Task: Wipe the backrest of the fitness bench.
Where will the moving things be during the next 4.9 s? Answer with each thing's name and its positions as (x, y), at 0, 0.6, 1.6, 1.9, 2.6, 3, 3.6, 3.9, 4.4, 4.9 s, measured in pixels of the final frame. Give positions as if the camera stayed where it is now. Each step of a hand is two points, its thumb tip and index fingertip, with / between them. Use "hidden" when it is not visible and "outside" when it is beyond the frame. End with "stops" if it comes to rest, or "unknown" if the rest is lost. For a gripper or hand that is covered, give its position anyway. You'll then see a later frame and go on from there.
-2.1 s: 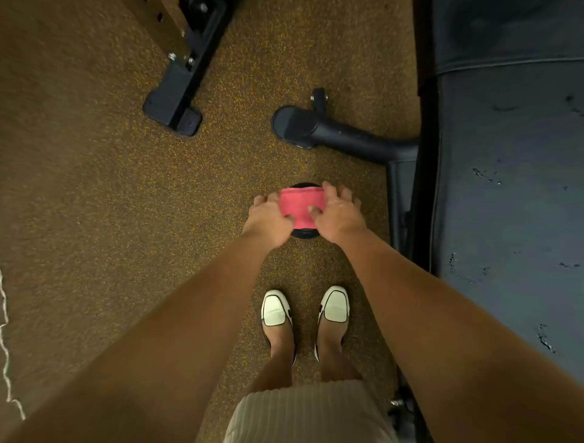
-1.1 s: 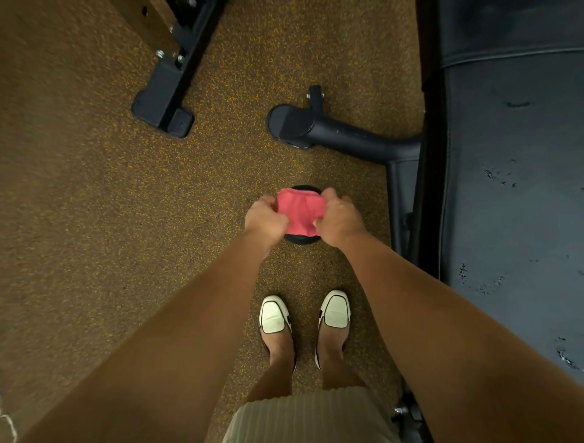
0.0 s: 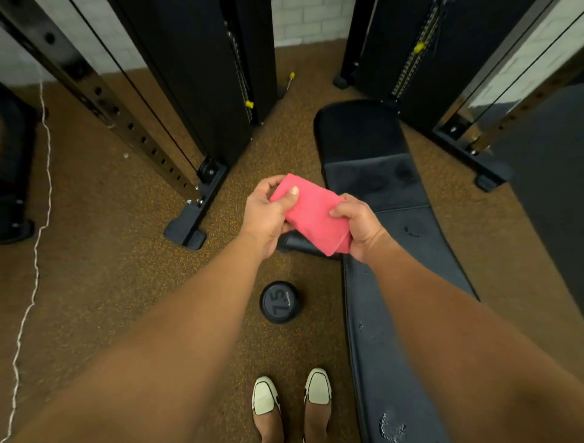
pink towel: (313, 213) (359, 166) (347, 150) (347, 150) (358, 156) (370, 140) (375, 136) (372, 139) (368, 137) (378, 134)
left hand: (299, 189)/(289, 178) (350, 142)/(339, 127) (332, 121)/(332, 110) (335, 121)/(335, 113) (345, 138)/(336, 126) (342, 141)/(340, 128) (347, 163)/(340, 146) (348, 164)/(340, 147) (351, 162)/(344, 145) (353, 160)/(345, 142)
right hand: (331, 213)/(330, 206) (378, 156)/(364, 155) (355, 135)/(346, 132) (352, 141)/(347, 132) (364, 146)/(360, 140) (377, 135)/(375, 126) (371, 143)/(377, 134) (365, 148)/(367, 132) (362, 147)/(369, 128) (373, 142)/(379, 124)

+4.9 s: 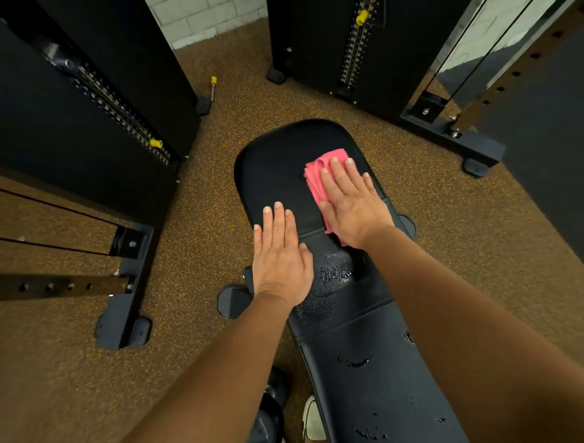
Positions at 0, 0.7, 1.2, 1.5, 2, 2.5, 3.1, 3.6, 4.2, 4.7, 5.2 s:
pink towel: (330, 183) (341, 155) (343, 149) (329, 161) (313, 148) (295, 147) (278, 145) (267, 147) (266, 157) (263, 160) (261, 171)
right hand: (326, 198)/(329, 166) (324, 163)/(343, 135) (329, 157)/(350, 131) (325, 172)/(332, 144) (313, 163)/(313, 135) (300, 160)/(298, 132) (281, 156)/(279, 129) (272, 162)/(266, 134) (266, 178)/(256, 152) (266, 183)/(252, 155) (259, 186)/(251, 167)

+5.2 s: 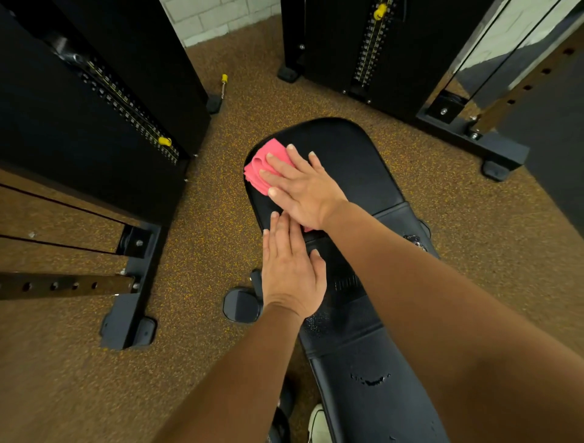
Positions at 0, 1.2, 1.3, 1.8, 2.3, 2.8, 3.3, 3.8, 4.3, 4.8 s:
pink towel: (273, 172) (277, 195) (277, 198) (282, 212) (286, 229) (283, 218) (272, 219) (287, 222) (303, 239) (312, 256)
left hand: (312, 251)/(290, 219) (284, 218)/(294, 217) (276, 208)/(288, 214) (272, 207)/(261, 185) (275, 227)/(267, 199) (314, 233)/(293, 196) (301, 228)/(262, 203) (312, 239)/(287, 201) (321, 267)/(314, 221) (326, 294)/(330, 249)
right hand: (271, 188)/(262, 167) (279, 197)/(286, 195) (280, 195)/(289, 192) (296, 211)/(296, 197) (308, 241)/(301, 216) (367, 275)/(386, 245) (366, 272)/(386, 240) stops

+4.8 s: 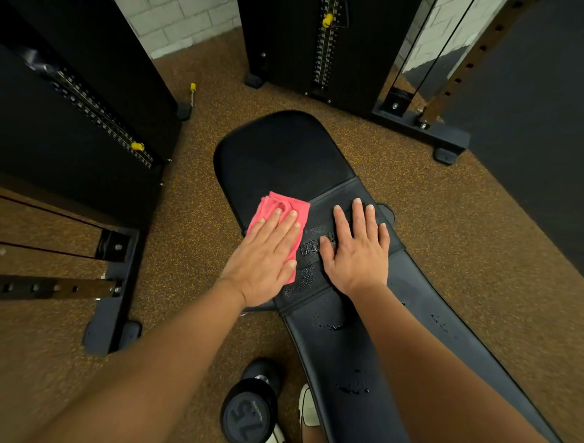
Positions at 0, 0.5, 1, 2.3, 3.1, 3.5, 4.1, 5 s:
pink towel: (278, 227) (282, 240) (283, 240) (314, 234) (316, 223) (313, 219) (323, 210) (347, 215)
left hand: (293, 258)/(294, 220) (304, 267)/(293, 230) (311, 264)/(291, 230) (330, 266)/(327, 226) (333, 244)/(322, 206) (336, 244)/(325, 205) (349, 229)/(335, 192) (360, 245)/(360, 206)
right hand: (327, 237)/(342, 208) (327, 236)/(342, 207) (326, 237)/(342, 208) (339, 236)/(349, 207) (348, 239)/(364, 211) (349, 239)/(363, 210) (361, 239)/(380, 214) (371, 245)/(383, 220)

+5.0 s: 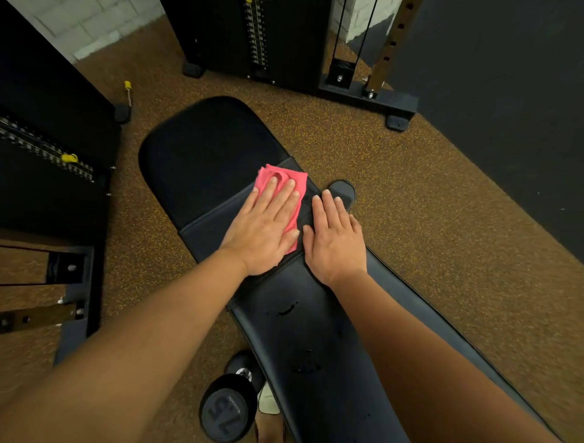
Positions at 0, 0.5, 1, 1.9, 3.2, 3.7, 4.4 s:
pink towel: (279, 198) (287, 197) (291, 186) (300, 201) (314, 196) (318, 204) (321, 218)
left hand: (296, 227)/(293, 187) (302, 225)/(302, 188) (312, 211)/(308, 176) (306, 227)/(311, 190) (331, 215)/(331, 185) (330, 224)/(324, 185) (335, 237)/(335, 202)
right hand: (308, 225)/(320, 198) (314, 229)/(331, 202) (315, 227)/(333, 204) (316, 235)/(338, 207) (326, 248)/(354, 219) (326, 253)/(356, 222) (336, 263)/(356, 231)

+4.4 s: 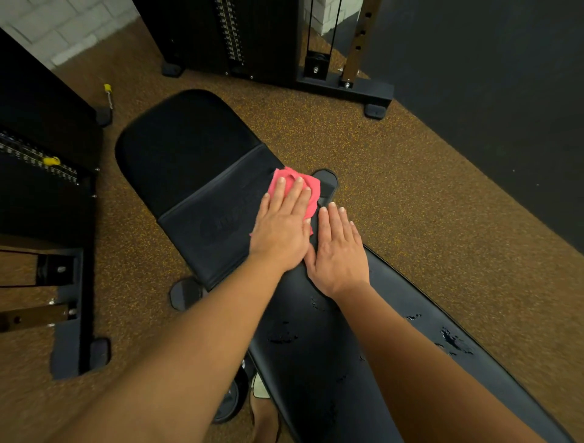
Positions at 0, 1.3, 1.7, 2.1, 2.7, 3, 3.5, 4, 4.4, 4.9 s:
pink towel: (293, 198) (310, 221) (312, 228) (314, 245) (304, 256) (318, 241) (328, 237) (330, 222) (329, 223) (320, 231)
left hand: (307, 215)/(305, 182) (325, 248)/(322, 213) (327, 253)/(317, 216) (322, 258)/(321, 223) (302, 224)/(286, 201) (312, 211)/(312, 213) (317, 194)/(323, 200) (314, 183)/(326, 189) (318, 191)/(322, 201) (262, 186)/(270, 196)
right hand: (308, 239)/(327, 209) (332, 253)/(345, 223) (337, 254)/(348, 223) (336, 246)/(346, 225) (324, 223)/(320, 221) (348, 196)/(345, 188) (329, 202)/(338, 200) (333, 200)/(324, 190) (322, 212)/(319, 192) (374, 191)/(360, 199)

